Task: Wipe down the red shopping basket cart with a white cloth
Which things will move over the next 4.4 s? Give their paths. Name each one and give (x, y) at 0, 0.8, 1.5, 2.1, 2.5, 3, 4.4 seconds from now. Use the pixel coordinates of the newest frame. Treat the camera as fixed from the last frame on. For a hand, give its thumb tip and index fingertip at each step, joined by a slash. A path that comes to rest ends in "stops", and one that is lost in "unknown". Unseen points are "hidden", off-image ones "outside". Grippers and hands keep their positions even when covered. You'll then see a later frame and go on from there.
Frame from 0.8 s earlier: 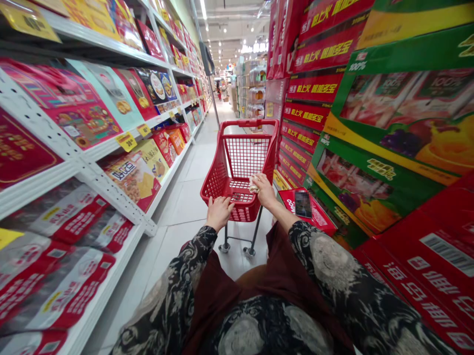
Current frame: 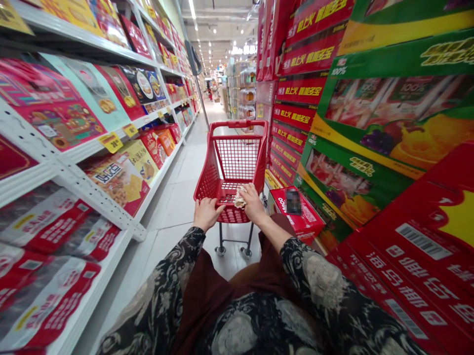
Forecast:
red shopping basket cart: (233, 176) (226, 174) stops
white cloth: (239, 199) (228, 203) (212, 206) (219, 204) (205, 209) (224, 205) (246, 196)
left hand: (223, 204)/(218, 201) (222, 208)/(226, 199) (209, 210)/(208, 195) (211, 209)/(208, 192) (202, 211)/(201, 191) (212, 214)/(213, 197) (221, 217)/(223, 198)
right hand: (245, 199)/(237, 191) (234, 204)/(227, 198) (216, 205)/(209, 200) (222, 204)/(217, 200) (208, 209)/(204, 204) (229, 205)/(222, 199) (249, 198)/(244, 191)

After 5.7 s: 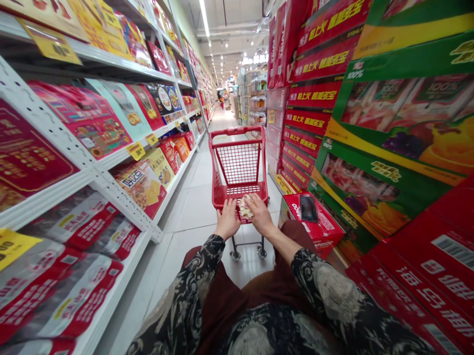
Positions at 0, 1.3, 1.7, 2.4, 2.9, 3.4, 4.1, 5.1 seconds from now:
red shopping basket cart: (239, 177) (239, 178) (240, 177) (238, 181) (232, 184) (229, 179) (221, 173) (222, 171)
white cloth: (245, 208) (260, 205) (249, 206) (238, 209) (231, 210) (238, 203) (233, 197) (227, 198)
left hand: (236, 218)/(235, 200) (255, 210)/(257, 198) (244, 211)/(247, 200) (233, 212)/(235, 204) (228, 213)/(230, 207) (237, 208)/(240, 200) (226, 203)/(231, 196) (222, 204)/(226, 196)
right hand: (253, 210)/(245, 198) (265, 214)/(260, 197) (264, 216)/(259, 198) (262, 210)/(257, 200) (259, 207)/(257, 198) (256, 203)/(252, 198) (249, 194)/(246, 192) (246, 194)/(244, 192)

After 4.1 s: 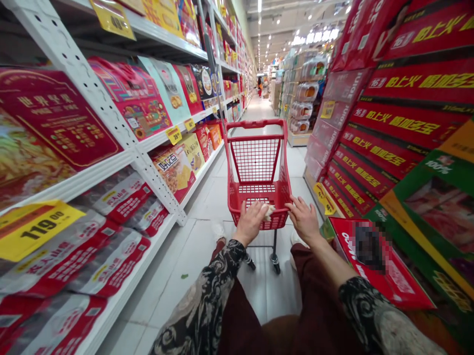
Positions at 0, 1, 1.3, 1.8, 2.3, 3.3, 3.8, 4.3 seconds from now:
red shopping basket cart: (258, 177) (259, 175) (255, 175) (257, 169) (262, 168) stops
white cloth: (268, 210) (260, 210) (245, 210) (245, 201) (264, 200) (270, 206) (264, 210) (255, 216)
left hand: (259, 216)/(265, 208) (253, 216)/(259, 207) (240, 213)/(245, 206) (243, 205)/(247, 197) (259, 205)/(264, 197) (240, 212)/(229, 199) (245, 221)/(241, 201) (238, 226)/(231, 212)
right hand: (289, 212)/(284, 206) (285, 211)/(282, 206) (282, 209)/(279, 206) (280, 202)/(277, 201) (284, 201)/(281, 199) (270, 216)/(264, 212) (265, 224)/(259, 219) (254, 227)/(247, 225)

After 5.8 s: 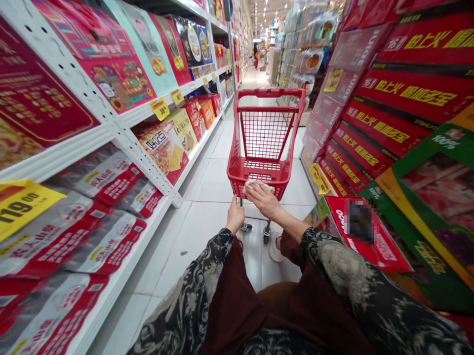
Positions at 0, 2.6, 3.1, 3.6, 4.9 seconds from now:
red shopping basket cart: (263, 148) (266, 148) (264, 147) (264, 147) (266, 171)
white cloth: (253, 186) (279, 191) (275, 187) (270, 177) (297, 196)
right hand: (252, 200)/(244, 194) (281, 201)/(274, 190) (273, 201)/(268, 191) (267, 187)/(262, 179) (295, 209)/(289, 196)

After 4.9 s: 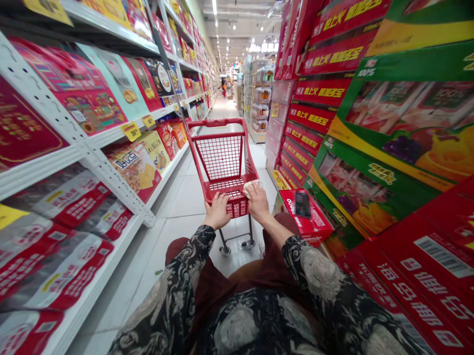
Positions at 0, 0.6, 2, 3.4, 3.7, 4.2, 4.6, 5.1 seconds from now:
white cloth: (250, 187) (247, 186) (238, 196) (222, 201) (230, 199) (216, 202) (228, 201) (242, 201)
left hand: (228, 214)/(230, 197) (227, 212)/(229, 198) (238, 203)/(243, 197) (218, 208)/(225, 200) (228, 206)/(233, 199) (212, 204)/(217, 201) (224, 203)/(228, 202) (237, 206)/(244, 203)
right hand: (249, 196)/(245, 188) (247, 196)/(241, 189) (246, 199)/(243, 185) (248, 208)/(242, 194) (240, 212)/(235, 197) (245, 210)/(240, 195) (257, 207)/(249, 191) (255, 202)/(252, 187)

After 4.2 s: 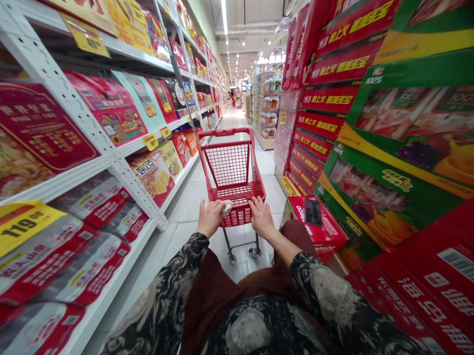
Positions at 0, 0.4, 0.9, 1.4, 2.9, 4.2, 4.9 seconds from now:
red shopping basket cart: (232, 179) (234, 180) (228, 182) (221, 183) (210, 188) (211, 191) (215, 189)
white cloth: (226, 207) (237, 207) (251, 207) (245, 204) (226, 195) (189, 183) (198, 185)
left hand: (222, 210)/(227, 207) (233, 209)/(238, 207) (247, 212)/(253, 209) (240, 207)/(247, 203) (221, 196)/(229, 190) (186, 186)/(191, 179) (195, 189)/(202, 182)
right hand: (255, 216)/(249, 201) (266, 213)/(258, 197) (264, 208)/(261, 193) (260, 211)/(256, 196) (257, 215)/(254, 197) (257, 210)/(256, 192) (252, 210)/(250, 193)

